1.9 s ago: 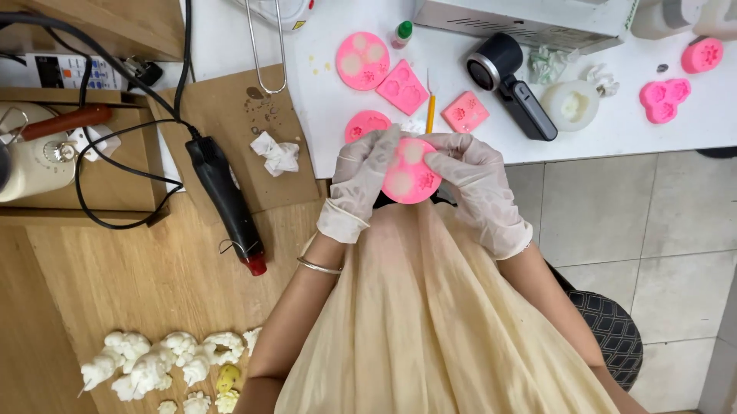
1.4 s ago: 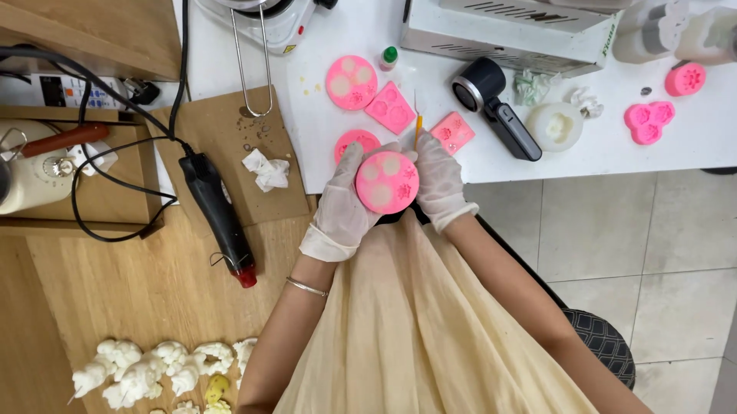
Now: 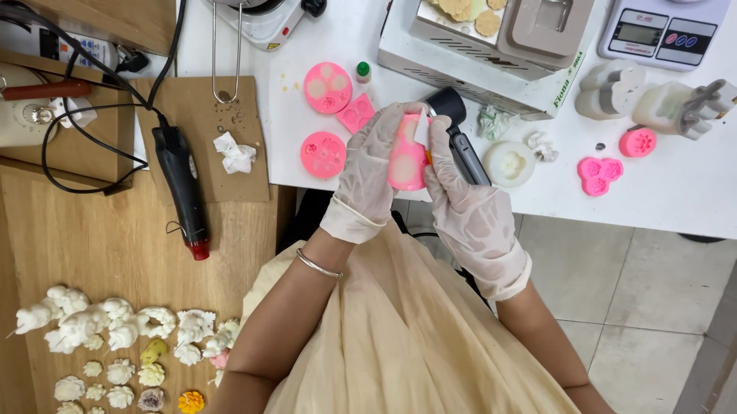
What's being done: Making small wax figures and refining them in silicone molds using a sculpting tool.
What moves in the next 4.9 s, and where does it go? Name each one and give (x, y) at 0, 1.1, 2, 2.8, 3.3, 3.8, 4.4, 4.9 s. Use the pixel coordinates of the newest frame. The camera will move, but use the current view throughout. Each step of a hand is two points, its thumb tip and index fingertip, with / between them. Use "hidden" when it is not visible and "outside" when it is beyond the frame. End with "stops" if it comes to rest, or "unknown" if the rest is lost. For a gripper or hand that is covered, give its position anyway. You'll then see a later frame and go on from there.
round pink silicone flower mold: (407, 151) (315, 175) (317, 163) (317, 149) (311, 150) (310, 156) (325, 157) (291, 124)
yellow-handled sculpting tool: (427, 153) (317, 168) (304, 154) (306, 149) (312, 153) (312, 158) (317, 167) (306, 152)
large white wax flower: (404, 169) (306, 182) (308, 167) (309, 157) (303, 158) (300, 163) (295, 149) (292, 138)
left hand: (422, 138)/(425, 109) (301, 160)/(304, 119) (285, 105)/(324, 115) (279, 88)/(331, 131) (272, 85)/(324, 97) (280, 87)/(336, 142) (293, 91)/(336, 134) (257, 106)/(292, 95)
right hand: (426, 170)/(433, 120) (342, 178)/(312, 146) (324, 163)/(293, 129) (344, 168)/(291, 130) (345, 167)/(303, 133) (338, 163)/(304, 135) (350, 169)/(309, 167) (316, 171)/(306, 136)

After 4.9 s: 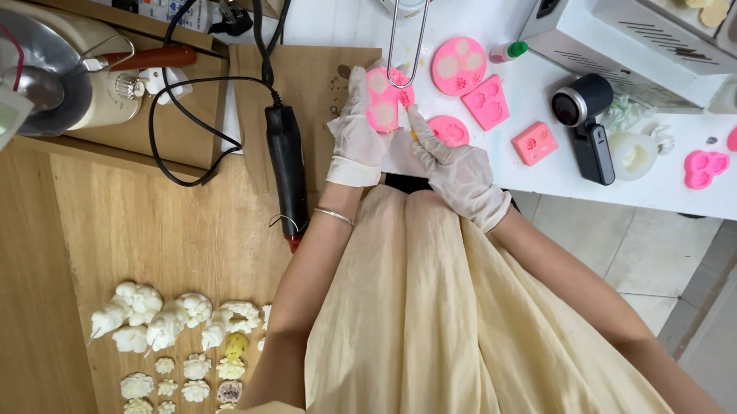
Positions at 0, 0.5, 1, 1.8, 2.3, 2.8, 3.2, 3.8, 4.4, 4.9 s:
round pink silicone flower mold: (386, 98) (389, 104) (400, 107) (395, 115) (402, 123) (388, 106) (390, 115) (393, 120) (396, 126) (406, 124)
yellow-handled sculpting tool: (413, 133) (411, 140) (412, 141) (434, 115) (446, 96) (430, 132) (429, 136) (430, 141) (434, 146) (439, 147)
large white wax flower: (385, 114) (391, 119) (393, 123) (396, 130) (413, 132) (402, 105) (404, 112) (406, 122) (408, 131) hidden
small white wax flower: hidden hidden hidden hidden hidden (394, 129) (396, 137) (395, 144) (392, 150) (398, 148)
medium white wax flower: (378, 83) (375, 91) hidden hidden (388, 142) hidden hidden hidden hidden hidden
left hand: (353, 74)/(386, 63) (353, 92)/(380, 70) (364, 89)/(390, 73) (376, 97)/(378, 91) (391, 112)/(395, 108) (381, 101)/(374, 92) (391, 102)/(390, 93) (396, 109)/(397, 101) (395, 113)/(401, 106) (404, 104)/(410, 111)
right hand: (417, 154)/(410, 114) (414, 156)/(412, 119) (416, 157)/(414, 118) (417, 122)/(419, 134) (427, 116)/(428, 120) (430, 149)/(434, 108) (428, 153)/(429, 114) (436, 160)/(432, 125) (441, 164)/(433, 131) (458, 169)/(442, 137)

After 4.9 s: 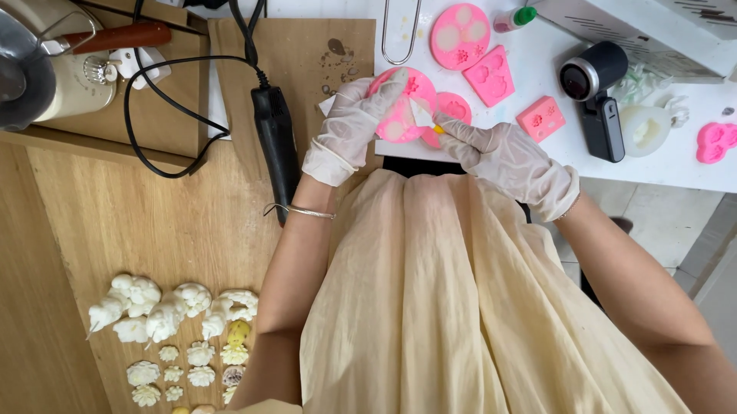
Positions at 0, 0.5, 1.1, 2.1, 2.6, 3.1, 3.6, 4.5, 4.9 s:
round pink silicone flower mold: (402, 105) (400, 103) (406, 114) (399, 105) (341, 67) (375, 85) (405, 100) (419, 127) (421, 123)
yellow-handled sculpting tool: (438, 129) (435, 124) (435, 138) (430, 127) (419, 67) (396, 52) stops
large white wax flower: hidden hidden hidden (409, 112) (400, 97) (391, 81) (420, 97) (430, 120) (429, 118)
small white wax flower: (394, 130) (392, 128) (394, 137) (386, 126) (383, 119) (381, 112) (408, 124) (427, 147) (432, 143)
left hand: (400, 82)/(406, 90) (391, 77)/(402, 80) (411, 85)/(414, 92) (399, 74)/(405, 84) (358, 64)/(338, 49) (373, 69)/(370, 62) (399, 82)/(400, 81) (422, 95)/(424, 96) (428, 94)/(428, 101)
right hand: (458, 153)/(441, 117) (454, 145)/(440, 110) (453, 157)/(440, 123) (445, 140)/(429, 121) (426, 93)/(424, 53) (403, 81)/(400, 78) (431, 110)/(431, 98) (447, 126)/(449, 107) (447, 130)/(446, 114)

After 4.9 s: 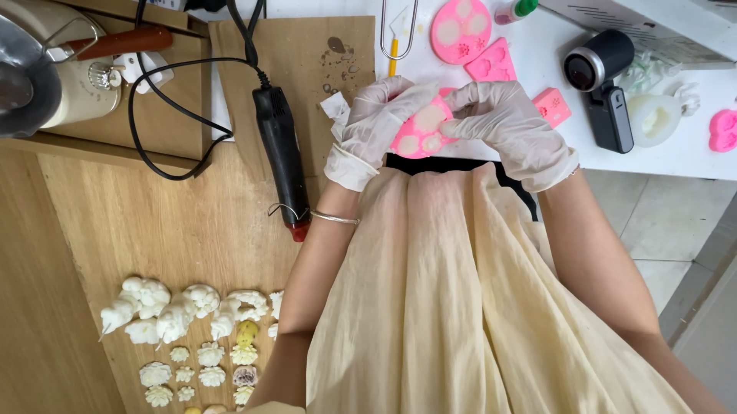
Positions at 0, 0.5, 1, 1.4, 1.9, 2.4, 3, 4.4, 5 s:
round pink silicone flower mold: (420, 123) (421, 123) (431, 121) (434, 125) (438, 133) (432, 123) (434, 121) (436, 111) (479, 84)
large white wax flower: (428, 117) (426, 114) (438, 116) (442, 116) (445, 122) (437, 114) (440, 111) outside hidden
small white wax flower: (432, 143) (435, 138) (442, 140) (446, 142) (451, 153) (441, 141) hidden (455, 102) (497, 59)
medium white wax flower: (408, 145) (412, 143) (420, 143) (423, 145) (425, 155) (417, 145) (419, 145) (444, 126) (500, 86)
left hand: (426, 93)/(427, 100) (415, 84)/(418, 90) (440, 94)/(426, 97) (444, 89)/(430, 100) (442, 92)/(440, 103) (434, 80)/(426, 104) (436, 77)/(421, 102) (419, 100)/(422, 88) (465, 86)/(456, 67)
right hand: (446, 129)/(446, 113) (447, 123)/(438, 109) (461, 105)/(450, 103) (455, 96)/(445, 104) (453, 103)/(444, 105) (454, 97)/(453, 96) (434, 126)/(449, 104) outside (542, 74)/(517, 76)

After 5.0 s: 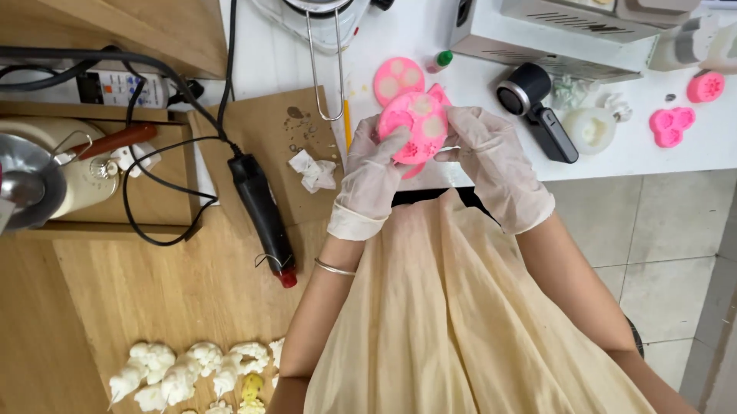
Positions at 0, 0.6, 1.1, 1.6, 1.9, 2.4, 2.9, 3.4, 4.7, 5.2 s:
round pink silicone flower mold: (412, 128) (368, 159) (335, 171) (344, 164) (354, 162) (360, 155) (363, 161) (357, 175) (395, 148) (398, 150)
small white wax flower: (421, 106) (372, 136) (341, 155) (349, 148) (355, 145) (367, 138) (382, 138) hidden hidden hidden
medium white wax flower: (431, 127) (382, 162) (349, 172) (358, 164) (367, 163) (376, 157) (377, 164) (371, 174) (407, 135) (410, 133)
left hand: (401, 132)/(394, 116) (353, 135)/(361, 142) (311, 142)/(327, 157) (329, 143)/(337, 144) (331, 141)/(342, 136) (351, 136)/(351, 135) (357, 138)/(352, 135) (340, 153)/(347, 151) (392, 126)/(392, 122) (383, 124)/(386, 124)
right hand: (457, 112)/(442, 115) (369, 138)/(369, 126) (338, 129)/(330, 113) (353, 144)/(354, 150) (369, 140)/(360, 140) (366, 143)/(366, 125) (384, 141)/(380, 132) outside (421, 132)/(417, 129) (417, 142)/(421, 118)

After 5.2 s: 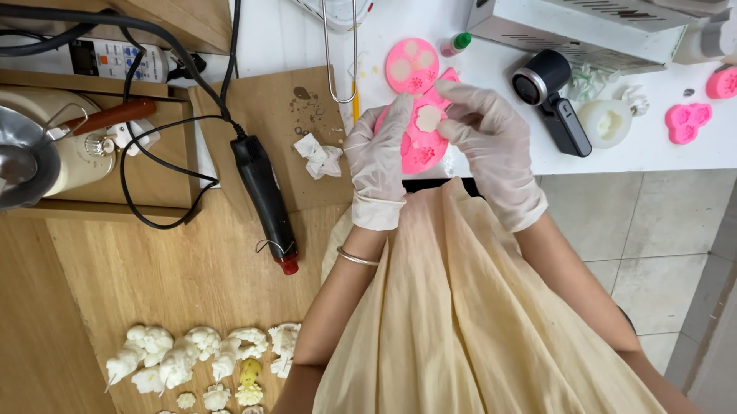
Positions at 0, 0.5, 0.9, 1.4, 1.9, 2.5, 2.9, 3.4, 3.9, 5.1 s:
round pink silicone flower mold: (415, 136) (429, 133) (435, 125) (437, 74) (404, 65) (425, 82) (345, 100) (340, 94) stops
round pink silicone flower mold: (412, 66) (412, 66) (412, 66) (412, 66) (412, 66) (412, 66) (412, 66) (412, 66) (396, 90) (351, 145)
yellow-handled sculpting tool: (355, 97) (355, 97) (355, 97) (355, 97) (355, 97) (355, 97) (355, 97) hidden hidden (418, 100)
medium white wax flower: (428, 118) (450, 98) (468, 81) (493, 57) outside outside stops
left hand: (402, 107)/(404, 108) (415, 112)/(408, 113) (424, 106)/(414, 114) (432, 67)/(416, 72) (377, 78)/(378, 66) (403, 116)/(403, 73) (344, 118)/(331, 87) (415, 89)/(384, 51) (413, 92)/(385, 83) (319, 131)/(332, 121)
right hand: (437, 128)/(444, 103) (430, 142)/(435, 114) (437, 137)/(441, 116) (492, 68)/(494, 56) outside outside (608, 30)/outside (496, 112)/(494, 97) (435, 161)/(430, 150) (421, 127)/(421, 124)

